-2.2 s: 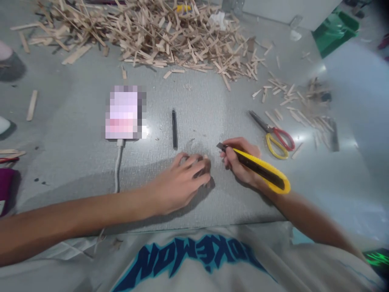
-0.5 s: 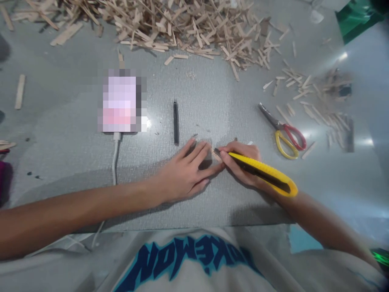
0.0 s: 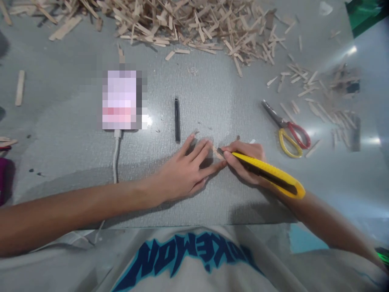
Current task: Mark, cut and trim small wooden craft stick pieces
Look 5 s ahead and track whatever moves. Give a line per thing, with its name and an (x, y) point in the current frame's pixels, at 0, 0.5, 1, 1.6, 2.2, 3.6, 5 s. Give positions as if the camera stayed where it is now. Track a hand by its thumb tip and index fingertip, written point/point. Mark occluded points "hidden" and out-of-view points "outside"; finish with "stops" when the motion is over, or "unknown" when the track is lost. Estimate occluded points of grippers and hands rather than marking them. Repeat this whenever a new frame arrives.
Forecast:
yellow utility knife: (264, 170) (266, 169) (262, 166) (263, 167) (269, 168) (265, 169) (252, 142)
small wooden craft stick: (218, 154) (218, 154) (218, 154) (219, 155) (220, 155) (219, 154) (208, 156)
left hand: (205, 180)/(226, 162) (205, 180)/(226, 162) (206, 180)/(225, 164) (212, 183)/(228, 163) (210, 181)/(229, 163) (207, 180)/(227, 163) (199, 155)/(192, 163)
right hand: (225, 155)/(224, 159) (226, 154)/(225, 156) (224, 153)/(222, 154) (224, 153)/(225, 157) (226, 153)/(227, 160) (225, 155)/(225, 159) (247, 147)/(246, 152)

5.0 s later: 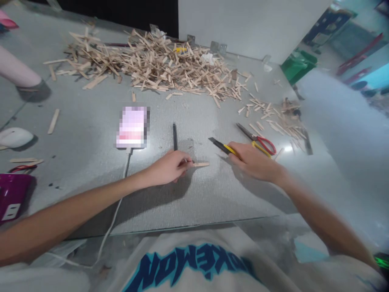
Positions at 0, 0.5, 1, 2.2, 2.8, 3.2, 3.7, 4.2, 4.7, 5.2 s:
yellow utility knife: (232, 151) (227, 169) (222, 171) (221, 172) (217, 173) (216, 173) (215, 172) (219, 162) (215, 164) (218, 157)
small wooden craft stick: (200, 165) (202, 168) (200, 169) (202, 171) (201, 171) (201, 172) (201, 171) (204, 163) (188, 144) (192, 145)
left hand: (193, 164)/(188, 171) (195, 167)/(187, 176) (195, 167)/(186, 176) (198, 170)/(191, 178) (197, 170)/(191, 177) (197, 170)/(190, 177) (196, 170)/(190, 177) (199, 159)/(197, 168) (200, 156)/(198, 147) (197, 157)/(197, 139)
right hand: (229, 155)/(229, 159) (223, 174)/(219, 170) (219, 174)/(216, 169) (219, 172)/(227, 172) (219, 171)/(226, 175) (219, 173)/(225, 174) (221, 171)/(222, 175) (216, 167)/(223, 166) (212, 172)/(204, 163) (214, 162)/(213, 161)

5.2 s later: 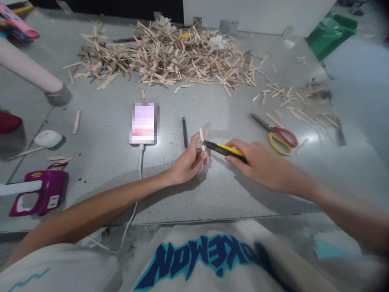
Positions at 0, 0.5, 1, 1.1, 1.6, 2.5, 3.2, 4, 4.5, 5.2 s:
yellow utility knife: (231, 152) (225, 156) (227, 154) (223, 160) (241, 154) (268, 132) (242, 139) stops
small wooden craft stick: (202, 140) (201, 140) (201, 141) (201, 140) (209, 141) (203, 136) (198, 141) (208, 102) (225, 119) (240, 138)
scissors with red and yellow handles: (273, 131) (273, 131) (273, 131) (273, 131) (273, 131) (273, 131) (273, 131) (274, 104) (237, 151) (235, 158)
left hand: (208, 152)/(208, 133) (208, 155)/(207, 139) (207, 159)/(209, 138) (207, 157)/(209, 137) (206, 154)/(210, 137) (205, 149)/(200, 138) (202, 138)/(193, 142) (221, 109)/(214, 114) (224, 126)/(217, 139) (227, 146)/(223, 160)
right hand: (227, 157)/(225, 156) (220, 164)/(218, 163) (223, 161)/(220, 163) (223, 161)/(219, 159) (233, 156)/(237, 167) (262, 142)/(257, 132) (284, 137)/(283, 126) (276, 102)/(254, 121) (242, 170)/(227, 167) (237, 183)/(229, 174)

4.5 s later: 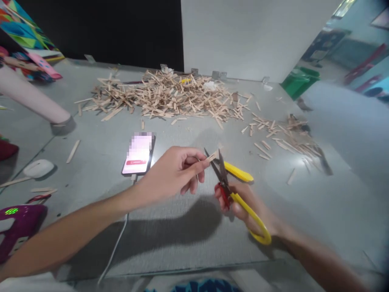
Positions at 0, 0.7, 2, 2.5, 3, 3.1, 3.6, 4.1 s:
small wooden craft stick: (213, 157) (228, 174) (228, 179) (228, 178) (228, 178) (228, 178) (228, 178) (217, 167)
scissors with red and yellow handles: (226, 186) (225, 194) (226, 197) (225, 197) (225, 197) (225, 197) (225, 197) (224, 193)
left hand: (212, 162)/(206, 174) (216, 182)/(212, 197) (219, 185)/(204, 206) (218, 186)/(210, 206) (217, 186)/(204, 207) (217, 187)/(204, 208) (218, 188)/(204, 206) (215, 175)/(211, 189)
right hand: (231, 208)/(218, 202) (226, 223)/(220, 210) (217, 215)/(223, 220) (218, 212)/(224, 219) (219, 212)/(225, 220) (220, 211)/(225, 220) (219, 211)/(225, 219) (225, 211)/(221, 213)

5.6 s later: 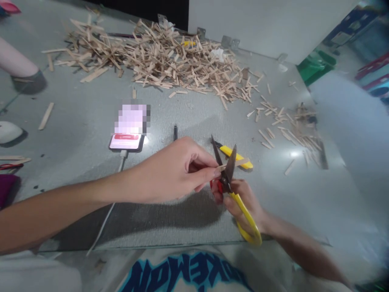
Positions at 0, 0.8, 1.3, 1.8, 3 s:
small wooden craft stick: (233, 165) (233, 164) (229, 135) (223, 150) (224, 118)
scissors with red and yellow handles: (227, 183) (227, 184) (228, 177) (232, 174) (228, 174)
left hand: (210, 170)/(205, 194) (220, 174)/(204, 195) (218, 151)/(212, 165) (213, 152)/(214, 158) (211, 133)/(205, 148)
right hand: (220, 199)/(220, 202) (218, 198)/(219, 203) (227, 197)/(212, 192) (225, 188)/(221, 193) (221, 191)/(217, 190)

